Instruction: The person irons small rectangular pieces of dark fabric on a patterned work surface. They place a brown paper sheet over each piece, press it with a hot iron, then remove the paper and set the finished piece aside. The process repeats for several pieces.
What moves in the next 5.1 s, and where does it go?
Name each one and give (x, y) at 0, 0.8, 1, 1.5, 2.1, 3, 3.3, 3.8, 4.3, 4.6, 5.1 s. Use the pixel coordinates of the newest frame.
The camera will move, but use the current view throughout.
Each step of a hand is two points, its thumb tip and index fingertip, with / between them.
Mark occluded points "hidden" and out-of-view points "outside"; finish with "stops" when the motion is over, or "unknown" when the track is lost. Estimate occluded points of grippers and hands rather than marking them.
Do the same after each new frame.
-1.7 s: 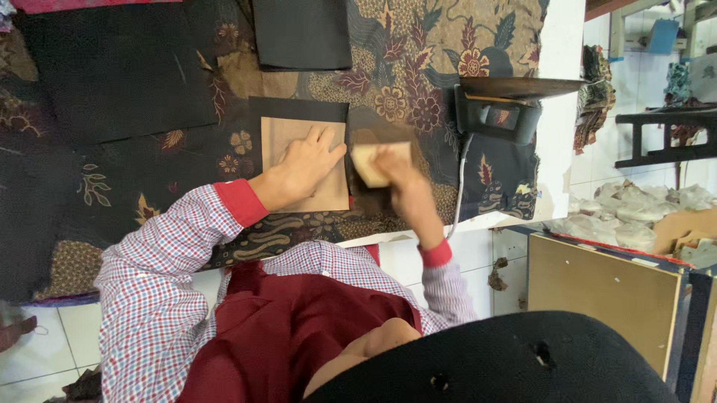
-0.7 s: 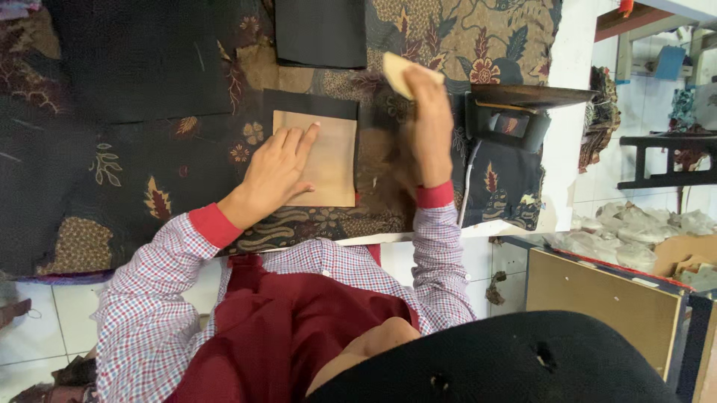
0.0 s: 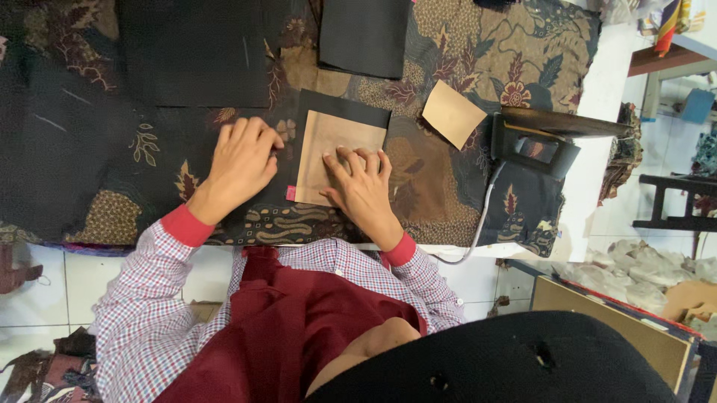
grey electric iron: (539, 140) (539, 140) (539, 140) (539, 140) (539, 140) (376, 193) (371, 133) (345, 123) (327, 116) (309, 111) (307, 119)
left hand: (273, 158)/(278, 141) (297, 176)/(301, 136) (296, 174)/(304, 129) (297, 192)/(302, 143) (300, 191)/(313, 137) (299, 192)/(310, 141) (301, 192)/(313, 145) (298, 199)/(288, 148) (297, 193)/(299, 169) (289, 196)/(302, 173) (295, 194)/(300, 189)
right hand: (326, 190)/(327, 154) (324, 189)/(325, 153) (325, 189)/(326, 153) (323, 188)/(326, 152) (427, 167)/(442, 160) (369, 196)/(395, 184) (357, 134)/(386, 125) (329, 126)/(349, 106) (329, 115)/(313, 99) (299, 123)/(294, 120) (288, 152)/(285, 146)

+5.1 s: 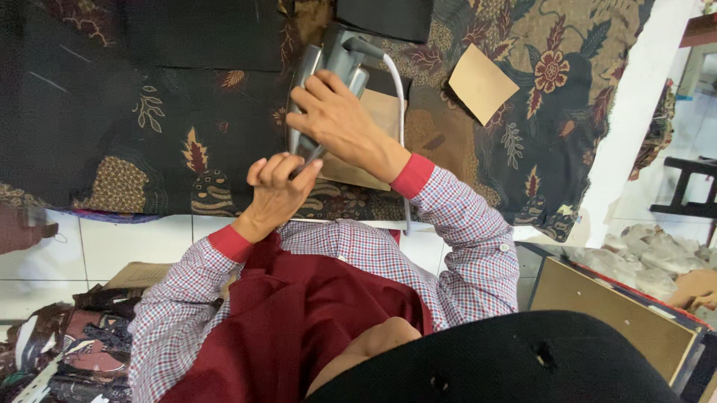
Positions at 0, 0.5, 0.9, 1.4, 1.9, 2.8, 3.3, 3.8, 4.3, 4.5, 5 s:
grey electric iron: (327, 92) (343, 117) (364, 128) (622, 116) (626, 127) (626, 127) (626, 127) (626, 127) (626, 127) (626, 127) (625, 107)
black fabric piece with red trim: (385, 83) (385, 83) (385, 83) (385, 83) (385, 83) (385, 83) (384, 85) (369, 94) (357, 102) stops
left hand: (310, 172)/(316, 167) (266, 144)/(269, 127) (290, 120)/(306, 106) (314, 134)/(323, 126) (360, 158)/(376, 136) (367, 159)/(402, 129) (364, 158)/(394, 131) (374, 150)/(394, 128) (368, 152)/(393, 127) (368, 152)/(394, 130) (372, 151)/(396, 136)
right hand: (305, 127)/(301, 121) (322, 148)/(317, 140) (342, 155)/(340, 149) (614, 142)/(646, 137) (576, 161)/(603, 172) (406, 104)/(420, 83) (411, 104)/(418, 95) (411, 122)/(419, 100) (416, 141)/(423, 119) (490, 152)/(515, 150) (626, 132)/(636, 125)

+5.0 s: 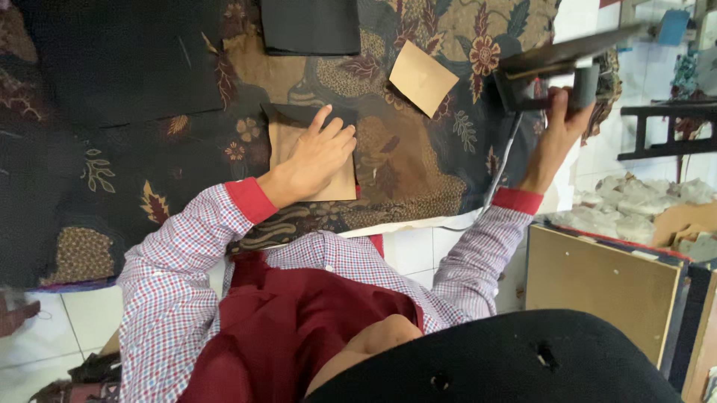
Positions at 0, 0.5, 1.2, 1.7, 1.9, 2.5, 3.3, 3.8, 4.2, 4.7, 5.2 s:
grey electric iron: (552, 74) (399, 156) (388, 151) (388, 151) (388, 151) (388, 151) (388, 151) (388, 151) (374, 132) (330, 106) (309, 97)
black fabric piece with red trim: (305, 115) (305, 115) (305, 115) (281, 115) (276, 111) (259, 110) (218, 127) stops
left hand: (328, 161)/(348, 143) (332, 167)/(349, 154) (250, 138)/(246, 130) (270, 144)/(261, 126) (270, 144)/(264, 124) (270, 144)/(272, 123) (270, 145)/(259, 110) (273, 145)/(270, 125) (273, 145)/(273, 125) (268, 148)/(272, 139) (272, 158)/(270, 137)
right hand: (561, 97)/(569, 89) (381, 142)/(411, 138) (319, 154)/(316, 131) (287, 131)/(293, 107) (288, 115)/(295, 98) (283, 95)/(289, 92) (282, 124)/(272, 114) (326, 140)/(325, 109) (354, 121)/(392, 119) (312, 113)/(342, 95) (297, 114)/(320, 83)

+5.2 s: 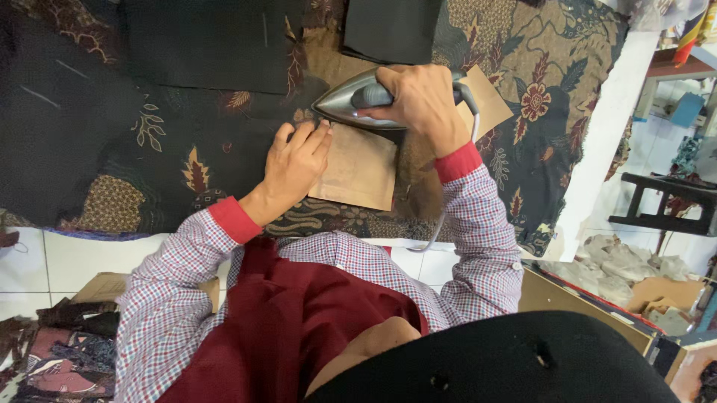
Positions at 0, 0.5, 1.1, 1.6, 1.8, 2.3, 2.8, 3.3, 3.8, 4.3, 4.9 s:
grey electric iron: (379, 101) (364, 97) (347, 109) (358, 129) (368, 141) (493, 153) (577, 145) stops
small tan cardboard piece: (483, 102) (483, 102) (483, 102) (483, 102) (483, 102) (483, 102) (483, 102) (405, 108) (373, 139) (333, 111) (329, 147)
left hand: (323, 149)/(328, 129) (327, 174)/(333, 152) (356, 214)/(363, 200) (356, 218)/(362, 201) (355, 217)/(362, 200) (354, 217)/(359, 201) (355, 217)/(359, 203) (354, 217)/(357, 205) (321, 199)/(303, 163) (322, 197)/(311, 169) (324, 195)/(307, 179)
right hand: (361, 113)/(391, 89) (349, 122)/(369, 91) (344, 140)/(343, 107) (354, 157)/(355, 131) (358, 166)/(370, 144) (492, 153)/(500, 142) (517, 163)/(535, 167) (414, 139)/(404, 104) (367, 155)/(355, 121) (341, 129)/(319, 100) (325, 180)/(308, 148)

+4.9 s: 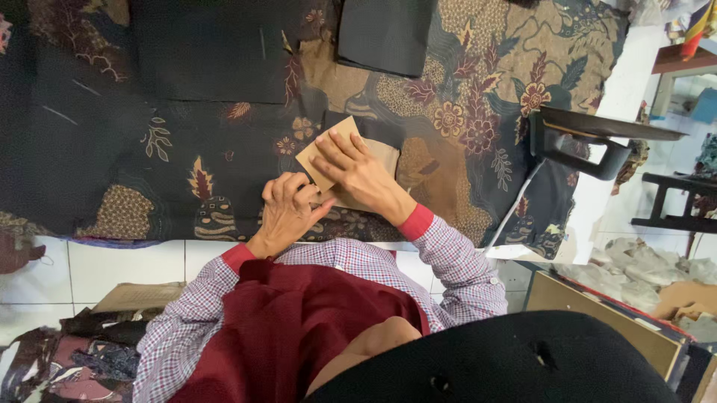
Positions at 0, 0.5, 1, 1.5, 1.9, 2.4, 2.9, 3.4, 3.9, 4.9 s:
small tan cardboard piece: (333, 153) (383, 167) (508, 134) stops
large brown paper template: (358, 171) (358, 171) (358, 171) (418, 170) (477, 88) stops
black fabric piece with red trim: (375, 130) (375, 130) (375, 130) (375, 130) (375, 130) (386, 164) (389, 148) (393, 11) (398, 8) (404, 15)
left hand: (333, 201)/(314, 186) (316, 193)/(304, 179) (306, 185)/(328, 164) (304, 178)/(318, 159) (305, 193)/(310, 185) (321, 191)/(325, 183) (340, 121)/(338, 114) outside (370, 14)/outside (367, 64)/(370, 56)
right hand: (332, 186)/(315, 156) (386, 183)/(373, 166) (372, 212)/(368, 195) (472, 199)/(467, 199) (435, 176)/(444, 169) (380, 218)/(389, 192) (425, 158)/(423, 149) outside (435, 46)/(447, 29) (430, 72)/(430, 59)

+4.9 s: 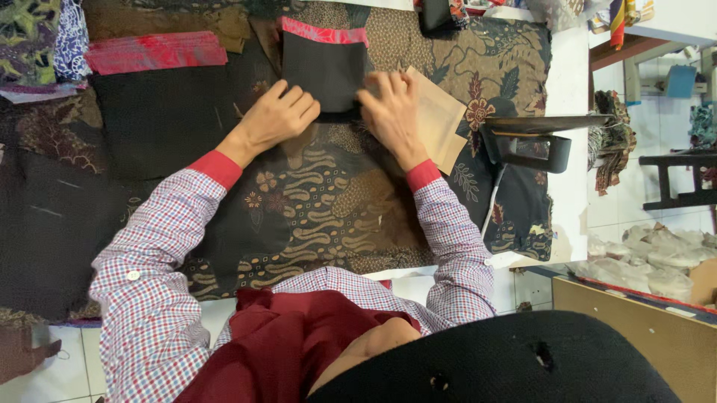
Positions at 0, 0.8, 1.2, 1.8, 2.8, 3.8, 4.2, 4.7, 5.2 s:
grey electric iron: (531, 141) (531, 141) (531, 141) (526, 137) (437, 214) (534, 130) stops
large brown paper template: (422, 114) (422, 114) (422, 114) (422, 114) (422, 114) (416, 108) (397, 123) (333, 205) (331, 201)
black fabric piece with red trim: (324, 66) (313, 81) stops
black fabric piece with red trim: (164, 101) (164, 101) (155, 105) (300, 225) (318, 206) (338, 172) (321, 153) stops
left hand: (306, 111)/(306, 104) (166, 49)/(160, 27) (172, 60)/(165, 58) (319, 203)/(318, 184) (311, 167)/(307, 151) (341, 216)/(346, 202) (331, 243)/(336, 236) (312, 229)/(295, 215) (314, 230)/(309, 181)
right hand: (366, 106)/(361, 95) (429, 180)/(427, 162) (486, 188)/(491, 176) (538, 145)/(552, 141) (431, 202)/(445, 193) (438, 153)/(437, 139) (431, 178)/(428, 161) (372, 238)/(361, 224) (365, 167)/(372, 151)

